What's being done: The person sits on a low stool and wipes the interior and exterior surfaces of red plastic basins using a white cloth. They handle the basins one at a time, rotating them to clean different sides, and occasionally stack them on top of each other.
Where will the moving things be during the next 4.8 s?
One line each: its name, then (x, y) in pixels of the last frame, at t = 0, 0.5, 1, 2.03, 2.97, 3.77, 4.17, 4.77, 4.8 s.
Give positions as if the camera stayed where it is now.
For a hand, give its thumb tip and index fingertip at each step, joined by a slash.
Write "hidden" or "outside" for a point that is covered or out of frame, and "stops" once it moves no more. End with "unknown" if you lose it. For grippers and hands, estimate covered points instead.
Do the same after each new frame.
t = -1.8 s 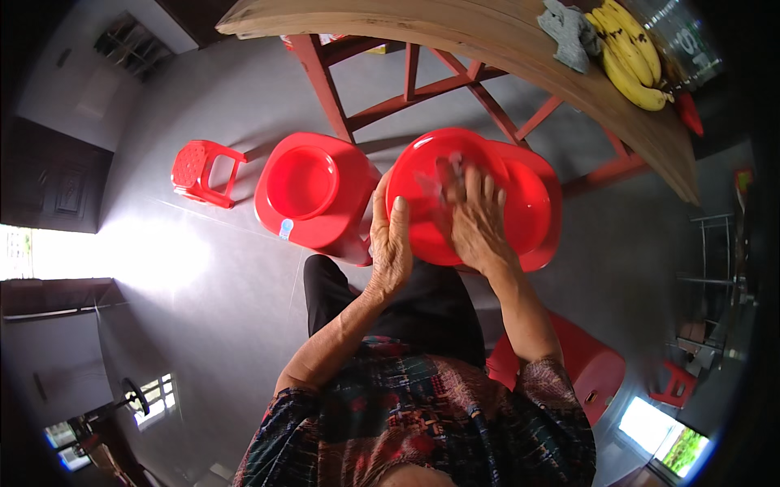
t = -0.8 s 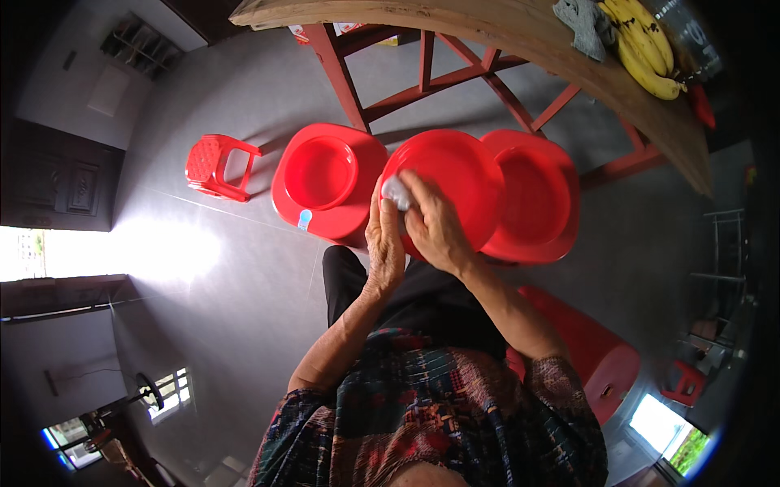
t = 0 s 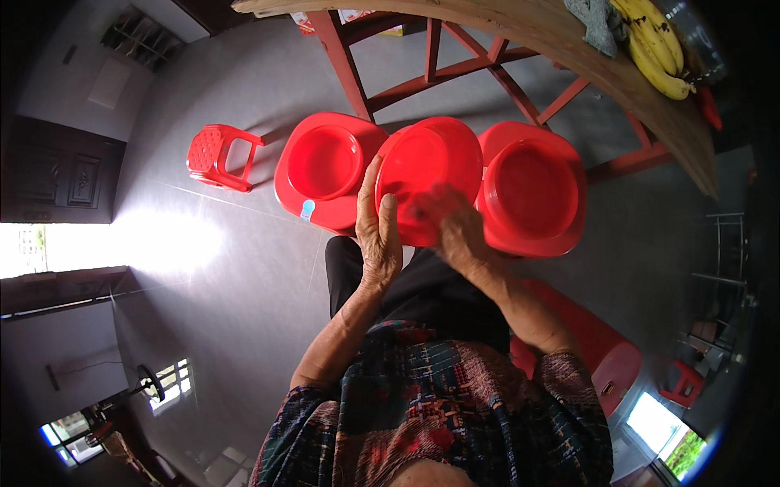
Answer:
red plastic basin: (428, 183) (419, 186) (408, 185) (436, 208) (419, 181) (409, 174) (417, 187) (401, 192) (403, 191)
white cloth: (429, 207) (417, 223) (410, 215) (373, 173) (374, 209) (370, 218) (487, 213) (471, 144) (449, 159)
left hand: (392, 193)/(376, 161) (375, 173)/(354, 142) (361, 197)/(340, 168) (378, 192)/(383, 177) (345, 193)/(378, 184) (344, 191)/(367, 176) (377, 192)/(364, 168) (415, 226)/(410, 207) (415, 221)/(411, 201)
right hand: (425, 219)/(416, 197) (425, 236)/(414, 224) (419, 236)/(407, 223) (390, 190)/(384, 175) (385, 224)/(375, 210) (383, 223)/(375, 207) (427, 240)/(423, 238) (452, 172)/(464, 136) (442, 184)/(451, 153)

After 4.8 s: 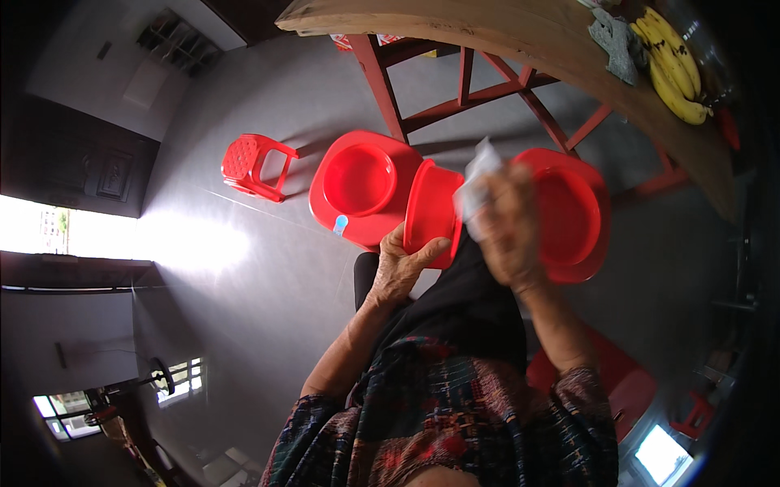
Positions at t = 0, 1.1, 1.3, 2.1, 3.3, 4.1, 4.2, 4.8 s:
red plastic basin: (434, 213) (448, 237) (452, 242) (447, 246) (435, 254) (430, 243) (415, 244) (414, 218)
white cloth: (478, 185) (471, 205) (484, 206) (464, 198) (432, 246) (444, 195) (412, 230) (410, 235)
left hand: (444, 242)/(441, 223) (454, 285)/(451, 274) (454, 297)/(453, 282) (460, 291)/(450, 261) (451, 284)/(442, 258) (440, 296)/(434, 277) (436, 292)/(430, 266) (375, 236)/(391, 225)
right hand: (470, 208)/(480, 179) (465, 206)/(467, 192) (482, 209)/(474, 194) (459, 199)/(453, 195) (433, 239)/(431, 233) (449, 194)/(447, 178) (420, 240)/(417, 213) (411, 259)/(417, 222)

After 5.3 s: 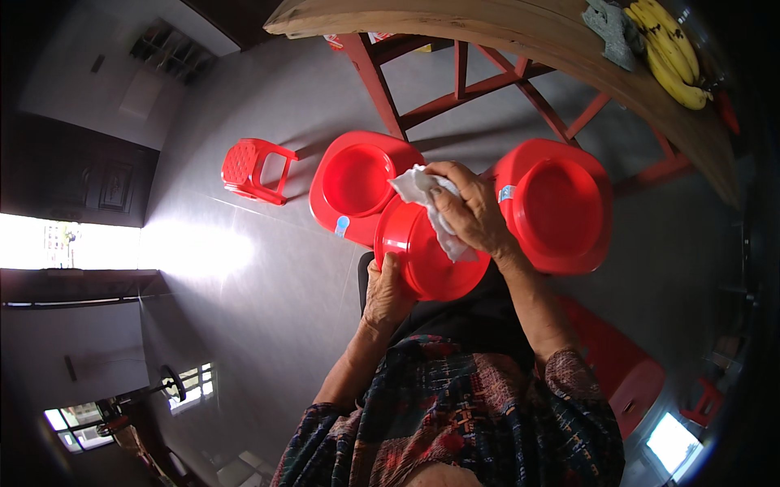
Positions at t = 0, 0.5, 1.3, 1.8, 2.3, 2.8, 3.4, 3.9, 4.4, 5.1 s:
red plastic basin: (431, 245) (390, 216) (384, 216) (402, 244) (379, 223) (405, 229) (395, 227) (373, 229) (399, 219) (400, 227)
white cloth: (433, 205) (445, 231) (379, 247) (401, 210) (435, 226) (446, 194) (475, 176) (456, 187) (422, 222) (409, 232)
left hand: (386, 249)/(413, 236) (383, 217)/(400, 205) (336, 226)/(387, 218) (380, 234)/(412, 238) (345, 226)/(377, 203) (450, 253)/(446, 246) (395, 223)/(351, 206) (350, 230)/(344, 214) (351, 232)/(364, 217) (350, 229)/(361, 217)
right hand: (435, 193)/(431, 171) (453, 238)/(451, 204) (384, 262)/(377, 253) (404, 197)/(396, 180) (439, 231)/(441, 198) (443, 170)/(438, 157) (465, 189)/(454, 161) (471, 180)/(458, 148) (390, 243)/(371, 223) (430, 248)/(400, 223)

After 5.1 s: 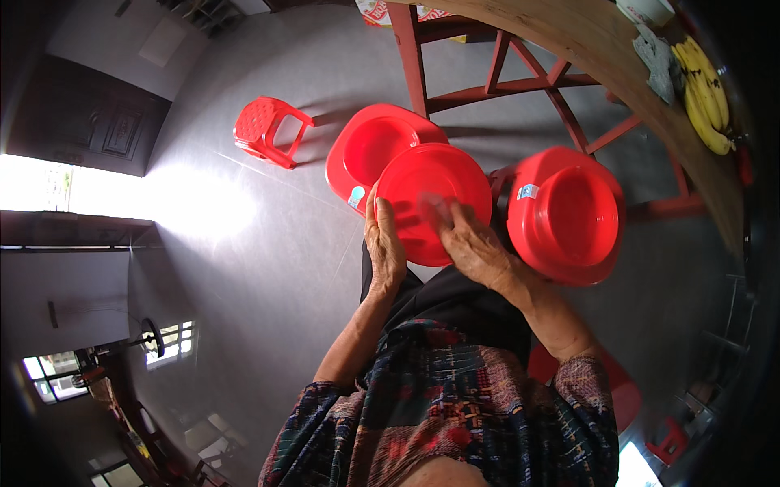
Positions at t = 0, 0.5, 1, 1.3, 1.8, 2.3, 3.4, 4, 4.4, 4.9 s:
red plastic basin: (433, 203) (428, 200) (436, 193) (399, 179) (374, 149) (375, 156) (382, 152) stops
white cloth: (435, 212) (438, 185) (407, 226) (431, 253) (580, 254) (585, 261) (600, 266) (598, 265) (601, 272) (609, 264)
left hand: (377, 198)/(387, 188) (370, 197)/(379, 182) (378, 191)/(390, 183) (351, 183)/(350, 177) (330, 155)/(332, 158) (344, 162)/(328, 160) (534, 206)/(522, 197) (542, 215)/(531, 206) (546, 205)/(541, 195) (544, 207)/(534, 183)
right hand: (452, 232)/(427, 201) (448, 210)/(443, 188) (408, 236)/(398, 217) (453, 259)/(433, 256) (594, 251)/(589, 219) (597, 259)/(598, 235) (615, 263)/(616, 248) (600, 246)/(609, 243) (609, 250)/(614, 246) (611, 242)/(615, 245)

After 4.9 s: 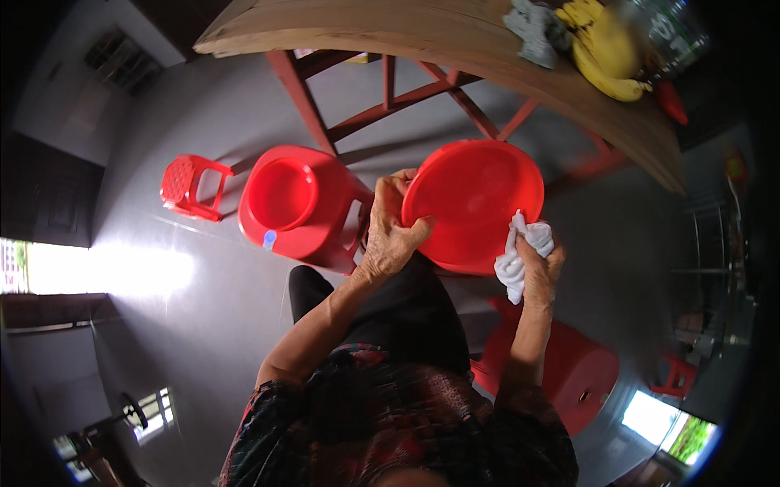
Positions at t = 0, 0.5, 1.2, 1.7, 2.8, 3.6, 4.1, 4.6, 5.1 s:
red plastic basin: (472, 206) (364, 230) (353, 239) (364, 237) (350, 251) (337, 249) (325, 231) (321, 212) (346, 245)
white cloth: (520, 253) (365, 216) (354, 214) (343, 254) (335, 261) (389, 285) (339, 288) (351, 244) (328, 181)
left hand: (429, 216)/(414, 195) (341, 253)/(320, 222) (313, 252)/(321, 234) (324, 251)/(337, 236) (300, 243)/(316, 227) (292, 239)/(302, 222) (267, 234)/(290, 214) (312, 237)/(329, 226) (340, 264)/(348, 250)
right hand: (518, 231)/(523, 233) (374, 220)/(363, 193) (344, 235)/(336, 218) (357, 263)/(343, 247) (350, 260)/(341, 257) (387, 291)/(382, 277) (333, 281)/(319, 277) (363, 253)/(355, 229) (338, 189)/(334, 180)

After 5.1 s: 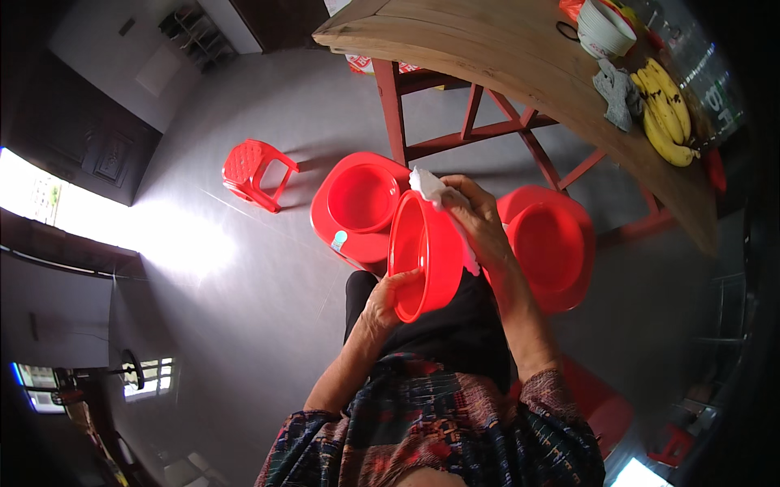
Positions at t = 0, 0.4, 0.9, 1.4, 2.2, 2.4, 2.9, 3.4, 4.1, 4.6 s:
red plastic basin: (425, 256) (420, 254) (438, 291) (415, 251) (411, 234) (409, 237) (377, 226) (389, 233) (403, 244) (392, 235)
white cloth: (434, 192) (422, 265) (462, 235) (403, 221) (373, 219) (371, 240) (405, 207) (411, 192) (383, 233) (383, 268)
left hand: (415, 272)/(423, 261) (405, 273)/(425, 268) (427, 289)/(444, 283) (430, 288)/(420, 266) (408, 280)/(395, 249) (404, 299)/(391, 252) (348, 263)/(362, 229) (345, 254)/(365, 227) (361, 246)/(394, 257) (327, 243)/(376, 243)
right hand: (443, 201)/(439, 192) (440, 273)/(438, 260) (458, 239)/(457, 230) (426, 224)/(419, 213) (391, 249)/(389, 221) (390, 267)/(387, 240) (411, 229)/(415, 200) (430, 209)/(431, 177) (401, 245)/(392, 221) (385, 295)/(379, 283)

